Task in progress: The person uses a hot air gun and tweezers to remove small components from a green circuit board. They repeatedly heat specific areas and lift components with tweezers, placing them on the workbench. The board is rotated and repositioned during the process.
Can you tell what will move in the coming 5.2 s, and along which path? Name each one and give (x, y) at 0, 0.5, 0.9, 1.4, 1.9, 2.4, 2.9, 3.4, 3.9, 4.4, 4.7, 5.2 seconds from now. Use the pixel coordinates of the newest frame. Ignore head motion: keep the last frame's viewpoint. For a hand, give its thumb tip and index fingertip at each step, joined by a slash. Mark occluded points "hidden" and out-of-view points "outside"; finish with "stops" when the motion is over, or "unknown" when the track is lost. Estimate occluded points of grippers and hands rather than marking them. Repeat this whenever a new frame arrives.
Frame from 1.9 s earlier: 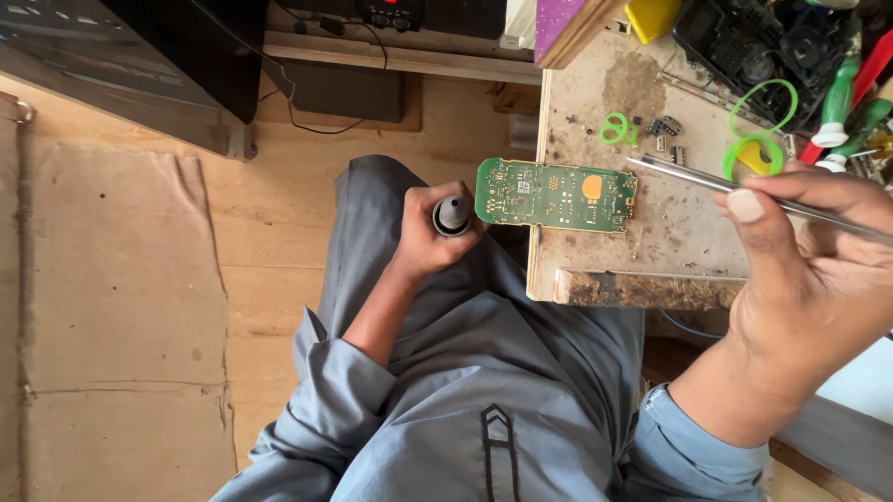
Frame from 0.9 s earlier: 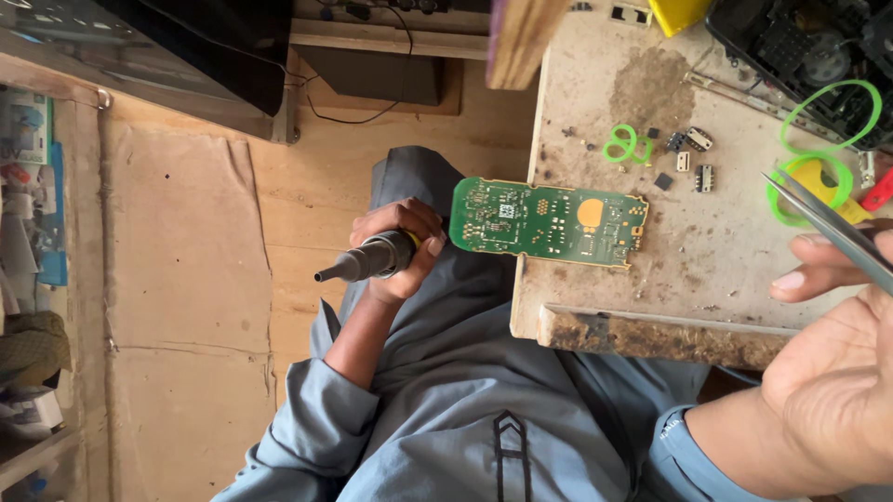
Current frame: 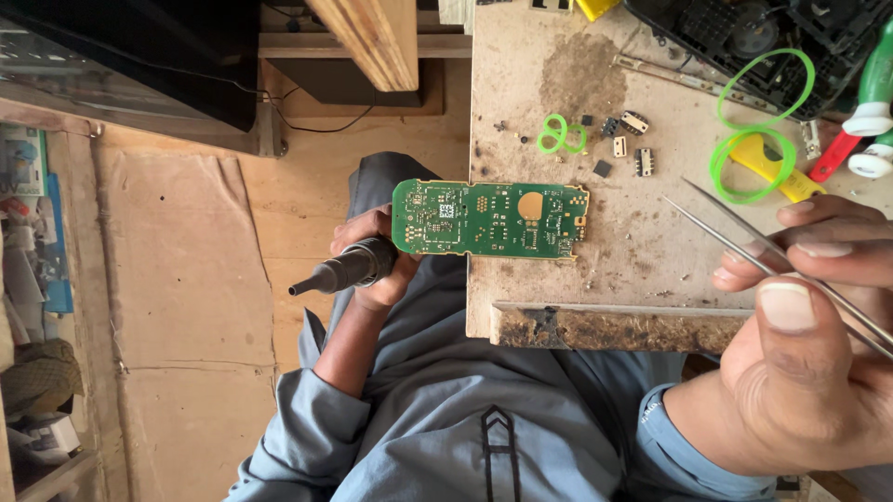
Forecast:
hot air gun: (357, 264) (356, 268) (355, 270) (346, 272) (329, 271) (321, 275) (303, 290) (342, 265) (348, 267) (356, 268) (360, 266) (305, 298)
metal tweezers: (788, 272) (776, 270) (763, 284) (779, 300) (437, 297) (418, 255) (845, 319) (809, 183) (723, 334) (723, 345) (690, 354) (494, 474)
green circuit board: (490, 220) (490, 220) (490, 220) (490, 220) (490, 220) (462, 208) (669, 218) (643, 202) (537, 260) (516, 275) (468, 275) (468, 275)
left hand: (427, 237)/(405, 241) (425, 243)/(400, 248) (416, 250)/(395, 256) (401, 252)/(384, 258) (380, 251)/(365, 258) (372, 251)/(353, 261) (363, 258)/(340, 270) (392, 253)/(374, 260) (394, 255)/(374, 263) (399, 260)/(380, 265) (404, 260)/(384, 264) (374, 261)/(346, 273)
right hand: (789, 293)/(798, 263) (745, 273)/(785, 263) (733, 281)/(764, 259) (762, 377)/(746, 298) (388, 340)/(410, 294) (385, 288)/(390, 257) (643, 244)/(773, 221) (696, 145)/(771, 171) (620, 243)/(692, 301) (630, 294)/(694, 315) (604, 303)/(672, 324) (443, 472)/(456, 392)

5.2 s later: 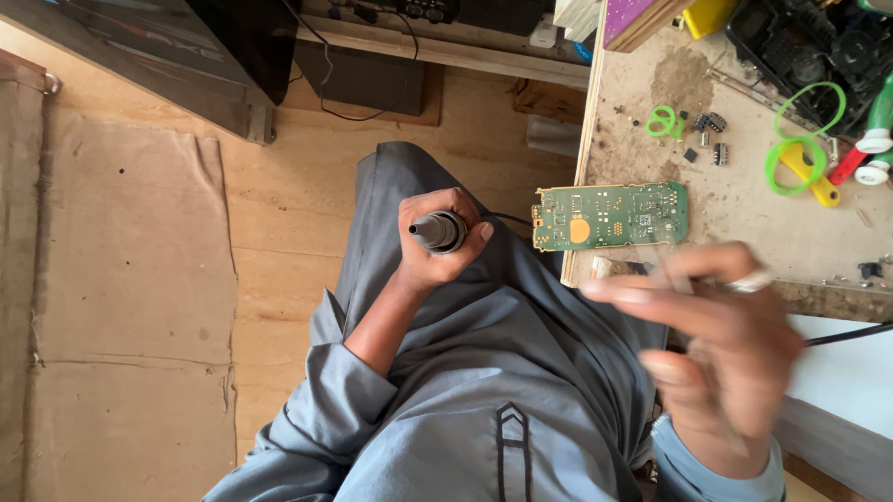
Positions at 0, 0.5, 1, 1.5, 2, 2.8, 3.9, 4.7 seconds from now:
hot air gun: (440, 231) (458, 238) (492, 247) (511, 244) (517, 237) stops
metal tweezers: (698, 342) (753, 293) (772, 265) (786, 245) (741, 247) (702, 252) stops
left hand: (516, 203)/(489, 211) (512, 232)/(486, 231) (519, 256)/(499, 248) (535, 259)/(525, 243) (525, 259)/(522, 235) (531, 258)/(529, 225) (525, 260)/(527, 218) (531, 258)/(533, 216)
right hand: (651, 343)/(638, 292) (678, 322)/(662, 277) (807, 274)/(793, 253) (773, 264)/(778, 251) (729, 265)/(751, 258) (666, 259)/(699, 254) (665, 255)/(695, 244) (660, 250)/(690, 242)

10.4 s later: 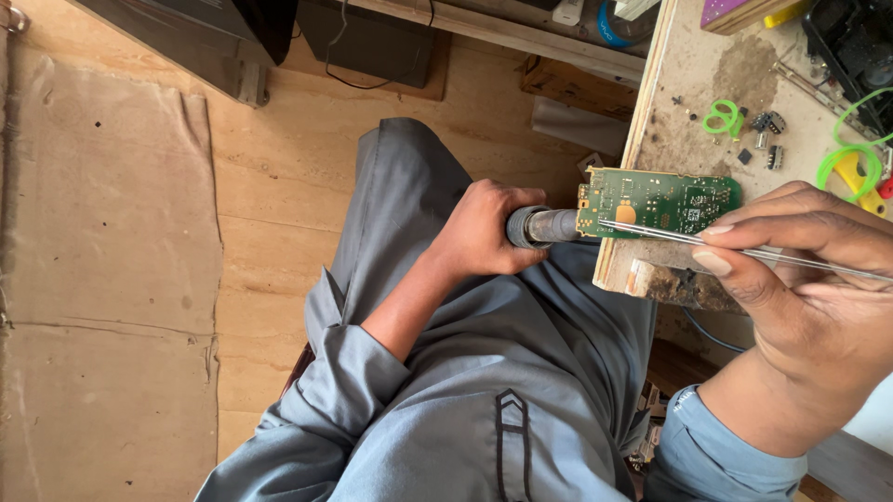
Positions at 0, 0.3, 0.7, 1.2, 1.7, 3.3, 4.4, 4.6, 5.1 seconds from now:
metal tweezers: (746, 251) (746, 252) (750, 252) (804, 202) (837, 214) outside outside stops
right hand: (693, 242)/(725, 241) (694, 246)/(726, 245) (711, 250)/(741, 247) (763, 202)/(801, 190) (815, 218)/(849, 205) outside unknown

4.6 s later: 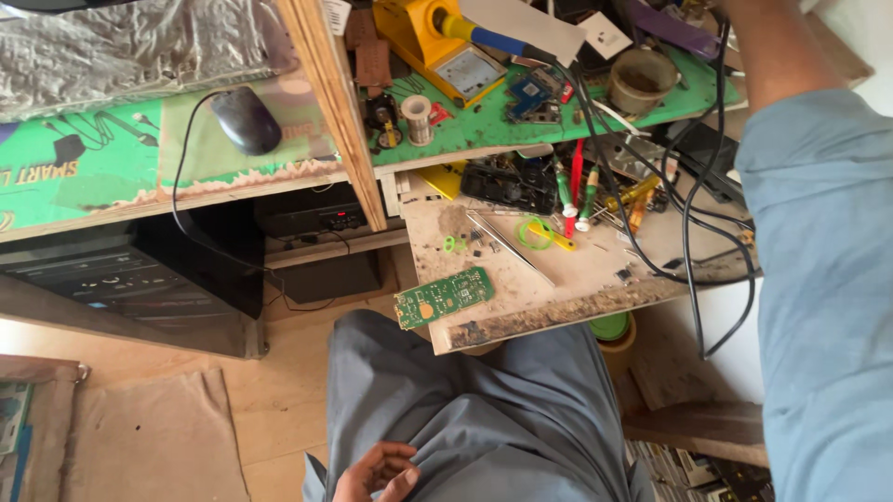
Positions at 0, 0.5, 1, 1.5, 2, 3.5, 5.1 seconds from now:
green circuit board: (444, 297) (444, 297) (444, 297) (444, 297) (439, 326) (455, 319) (443, 303)
left hand: (420, 469)/(418, 446) (449, 438)/(447, 413) (440, 432)/(439, 414) (332, 376)/(333, 371) (377, 352)/(370, 346) (396, 333)/(388, 325) (339, 365)/(334, 362)
right hand: (653, 8)/outside (637, 26)/(654, 13) (660, 132)/(669, 108) (503, 317)/(509, 309) (467, 300)/(457, 285) (488, 303)/(487, 277) unknown

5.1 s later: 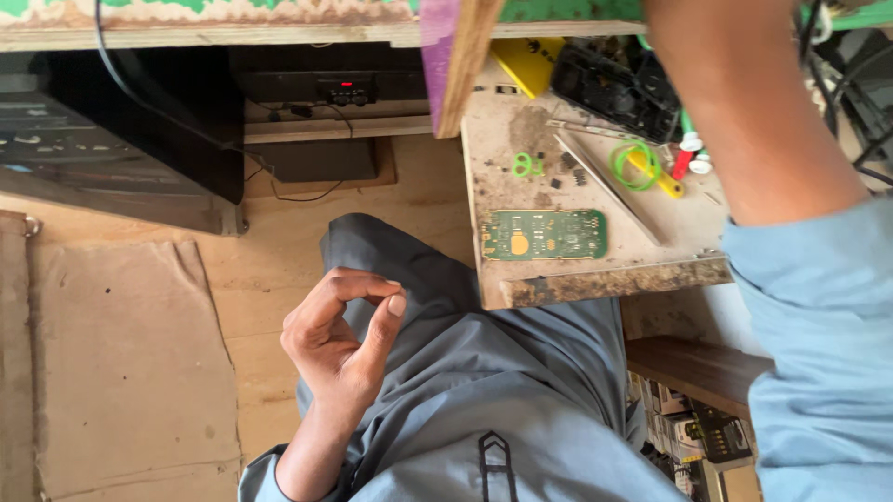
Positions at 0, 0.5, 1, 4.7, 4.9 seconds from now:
left hand: (395, 294)/(389, 289) (427, 260)/(427, 250) (526, 186)/(528, 173) (522, 271)/(527, 265) (515, 267)/(517, 260)

